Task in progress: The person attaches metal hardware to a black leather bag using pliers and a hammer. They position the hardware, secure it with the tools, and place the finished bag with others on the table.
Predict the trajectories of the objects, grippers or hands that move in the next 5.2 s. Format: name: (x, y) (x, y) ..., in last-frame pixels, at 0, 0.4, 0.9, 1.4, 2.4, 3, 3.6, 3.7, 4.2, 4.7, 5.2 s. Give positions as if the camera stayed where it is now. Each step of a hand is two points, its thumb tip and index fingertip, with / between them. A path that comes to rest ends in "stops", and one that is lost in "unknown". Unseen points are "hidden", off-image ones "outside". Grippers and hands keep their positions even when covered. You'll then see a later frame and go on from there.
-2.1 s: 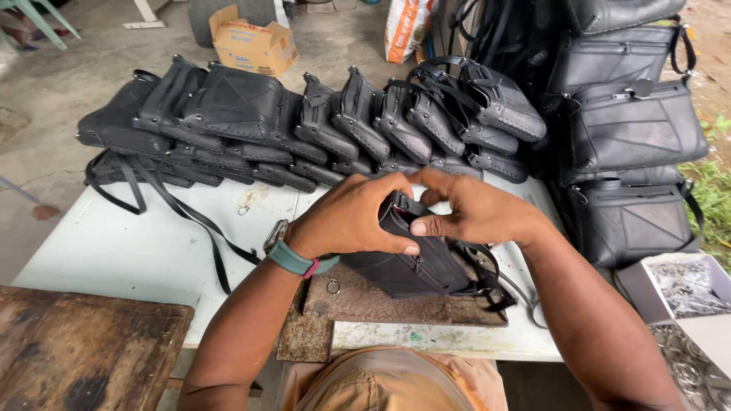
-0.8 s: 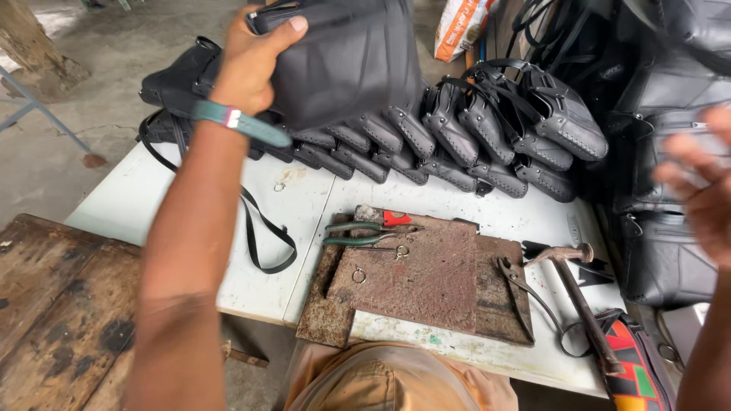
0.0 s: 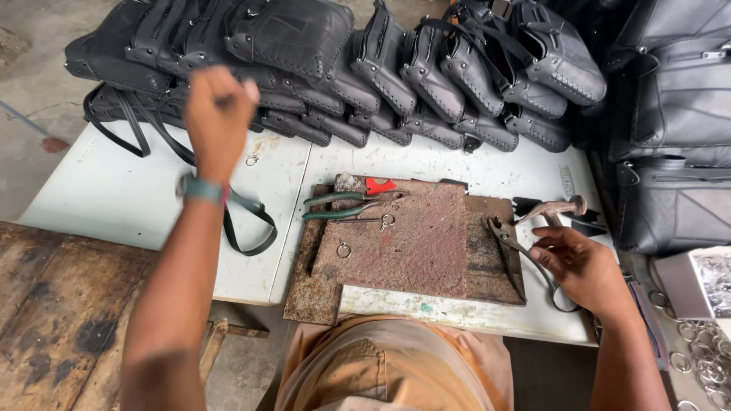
green-handled pliers: (352, 203) (352, 203) (355, 203) (343, 195) (247, 215) (251, 209) stops
dark metal pliers: (514, 247) (506, 246) (501, 238) (492, 211) (255, 218) (258, 224) stops
notched red leather piece: (379, 186) (379, 186) (379, 186) (379, 186) (379, 186) (379, 186) (373, 186) (377, 185) (426, 188) (479, 252) (479, 252)
metal key ring: (251, 160) (251, 160) (251, 160) (251, 160) (251, 160) (286, 165) (324, 171) (351, 180) (409, 207) (426, 242) (426, 242)
left hand: (254, 83)/(233, 87) (342, 268)/(343, 252) (342, 225)/(332, 192) (321, 199)/(317, 189) (247, 231)/(225, 218) (249, 152)/(250, 149) (323, 161)/(324, 158) (352, 166)/(352, 163) (423, 196)/(426, 194) (471, 174)/(464, 176) (482, 168)/(478, 159)
right hand: (535, 253)/(538, 237) (517, 271)/(532, 248) (502, 269)/(513, 254) (489, 237)/(491, 229) (258, 285)/(256, 261) (400, 262)/(391, 250) (380, 187)/(382, 175) (386, 187)/(391, 181) (460, 202)/(456, 186) (622, 229)/(617, 213) (603, 213)/(605, 206)

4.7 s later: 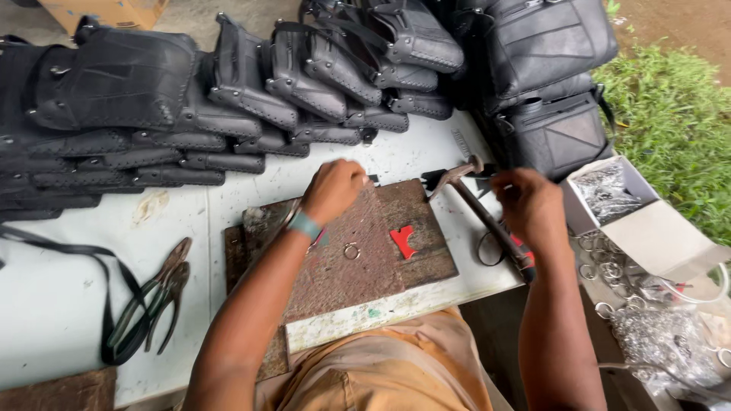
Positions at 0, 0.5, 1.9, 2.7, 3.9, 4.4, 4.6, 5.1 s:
blunt black leather piece: (372, 179) (372, 174) (351, 228) (326, 275) stops
pointed black leather piece: hidden hidden (411, 204) (371, 277) stops
pointed black leather piece: hidden hidden hidden (484, 194) (503, 177) (483, 150) (420, 173) (351, 243)
pointed black leather piece: hidden hidden hidden hidden (511, 112) (513, 154) (477, 177) (406, 225)
left hand: (363, 180)/(358, 183) (375, 167)/(368, 158) (339, 243)/(335, 220) (371, 240)/(365, 236) (501, 177)/(491, 161) (491, 155)/(484, 148) (417, 175)/(424, 165) (350, 241)/(354, 232)
right hand: (504, 192)/(496, 179) (491, 173)/(491, 166) (408, 225)/(407, 207) (476, 152)/(467, 146) (516, 110)/(526, 97) (535, 143)/(532, 134) (499, 166)/(495, 158) (425, 233)/(412, 215)

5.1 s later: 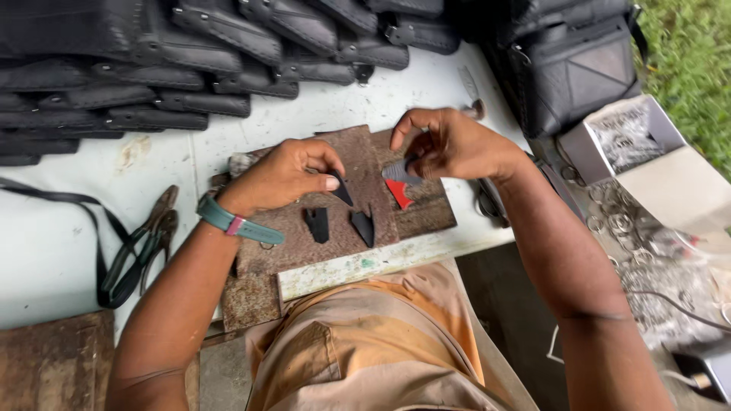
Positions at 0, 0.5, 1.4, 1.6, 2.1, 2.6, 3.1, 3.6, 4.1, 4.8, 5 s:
pointed red leather piece: hidden hidden hidden hidden hidden hidden (215, 157) (217, 156) (214, 149) (316, 222) (316, 222)
pointed black leather piece: (401, 171) (389, 187) (367, 175) stops
long black leather piece: hidden hidden hidden hidden hidden (314, 132) (233, 147) (230, 144) (275, 170) (341, 208) (341, 208)
round black leather piece: (363, 74) (363, 74) (363, 74) (363, 74) (363, 74) (363, 74) (363, 74) (363, 74) (361, 86) (373, 95) (373, 95)
left hand: (333, 186)/(339, 177) (323, 182)/(325, 171) (159, 187)/(154, 180) (110, 202)/(107, 196) (230, 221)/(227, 209) (245, 212)/(246, 209) (232, 215)/(235, 207) (172, 154)/(172, 134) (188, 159)/(183, 150) (160, 128)/(193, 163) (133, 170)/(161, 167)
right hand: (417, 176)/(402, 156) (371, 187)/(359, 172) (470, 102)/(469, 89) (446, 97)/(443, 85) (338, 119)/(334, 111) (293, 118)/(326, 136) (219, 150)/(224, 148) (337, 81)/(331, 77) (321, 89)/(321, 73) (184, 140)/(232, 155) (197, 141)/(239, 151)

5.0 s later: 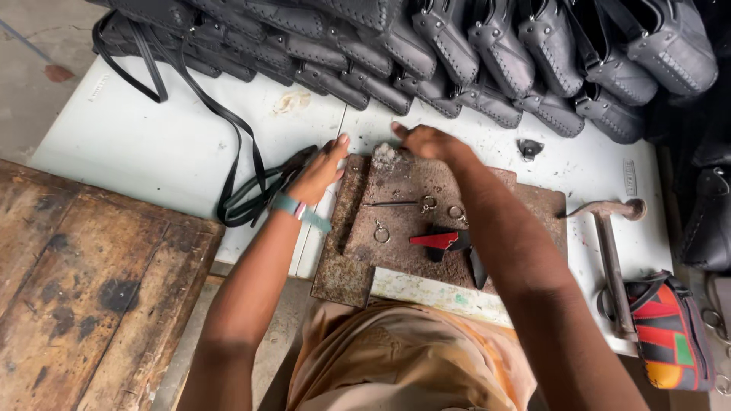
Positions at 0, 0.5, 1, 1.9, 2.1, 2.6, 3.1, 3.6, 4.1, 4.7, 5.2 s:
metal hammer: (610, 260) (610, 260) (610, 260) (610, 260) (610, 260) (610, 260) (610, 260) (610, 260) (610, 260) (624, 243) (648, 237)
multicolored patchwork pouch: (668, 333) (668, 333) (668, 333) outside outside outside stops
thin metal punch: (392, 203) (392, 203) (392, 203) (392, 203) (392, 203) (392, 203) (392, 203) (392, 203) (409, 203) (386, 219) (495, 273)
round black leather piece: (529, 148) (529, 148) (529, 148) (529, 148) (529, 148) (529, 148) (537, 147) (486, 178) stops
left hand: (348, 132)/(348, 134) (329, 237)/(334, 217) (347, 223)/(348, 200) (364, 241)/(359, 219) (368, 245)/(359, 218) (367, 247)/(362, 222) (361, 244)/(355, 221) (389, 230)/(390, 218) (409, 221)/(420, 196) (408, 229)/(406, 223) (516, 296)/(509, 285)
right hand: (392, 127)/(408, 149) (549, 148)/(537, 174) (619, 214)/(603, 202) outside outside (609, 208)/(621, 197) (551, 159)/(553, 145) (539, 209)/(538, 199) (446, 256)/(427, 242) (611, 292)/(633, 266) (635, 276)/(645, 247)

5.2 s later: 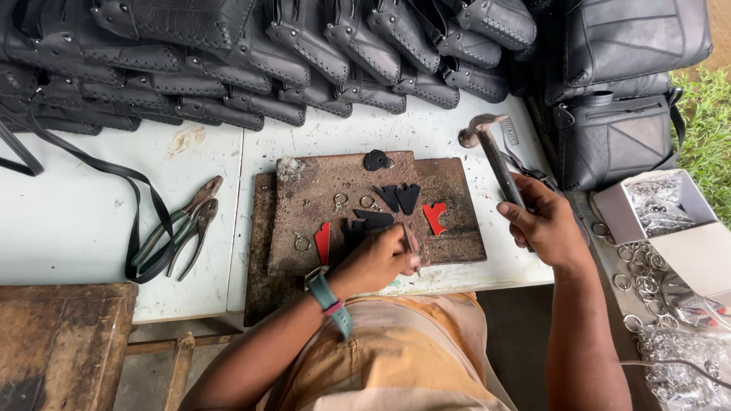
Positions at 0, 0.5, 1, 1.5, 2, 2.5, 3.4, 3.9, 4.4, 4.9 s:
metal hammer: (500, 171) (552, 187) (562, 188) (552, 168) (459, 208) (544, 185) (497, 186) (480, 198) (480, 204) (474, 181)
thin metal punch: (411, 245) (402, 212) (395, 219) (407, 222) (410, 231) (399, 208) (386, 211) (376, 207) (366, 202) (356, 198)
pointed black leather piece: (399, 245) (399, 245) (399, 245) hidden hidden hidden (389, 239) (384, 238) (379, 237) (374, 237)
left hand: (416, 259)/(410, 251) (409, 225)/(401, 220) (403, 228)/(398, 222) (412, 236)/(411, 229) (409, 244)/(410, 239) (411, 213)/(402, 218) (397, 222)/(394, 226) (382, 269)/(396, 255) (392, 224)/(384, 237) (374, 209)/(377, 206)
right hand: (500, 208)/(503, 181) (523, 193)/(529, 184) (532, 194)/(538, 185) (520, 179)/(538, 172) (498, 208)/(493, 192) (530, 206)/(546, 198) (487, 203)/(499, 197) (474, 215)/(486, 203) (460, 202)/(468, 197) (469, 189)/(476, 181)

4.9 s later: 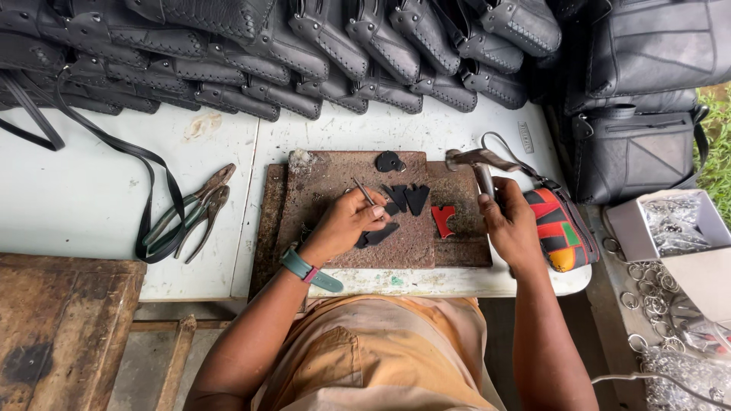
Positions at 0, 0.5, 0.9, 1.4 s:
metal hammer: (485, 185) (469, 197) (468, 199) (474, 206)
thin metal punch: (365, 194) (362, 159) (391, 179) (380, 173)
left hand: (382, 206)/(385, 203) (369, 178)/(366, 179) (400, 193)/(400, 190) (389, 183)/(383, 184)
right hand: (479, 194)/(488, 185) (469, 207)/(475, 188) (468, 208)/(473, 191) (461, 214)/(492, 176)

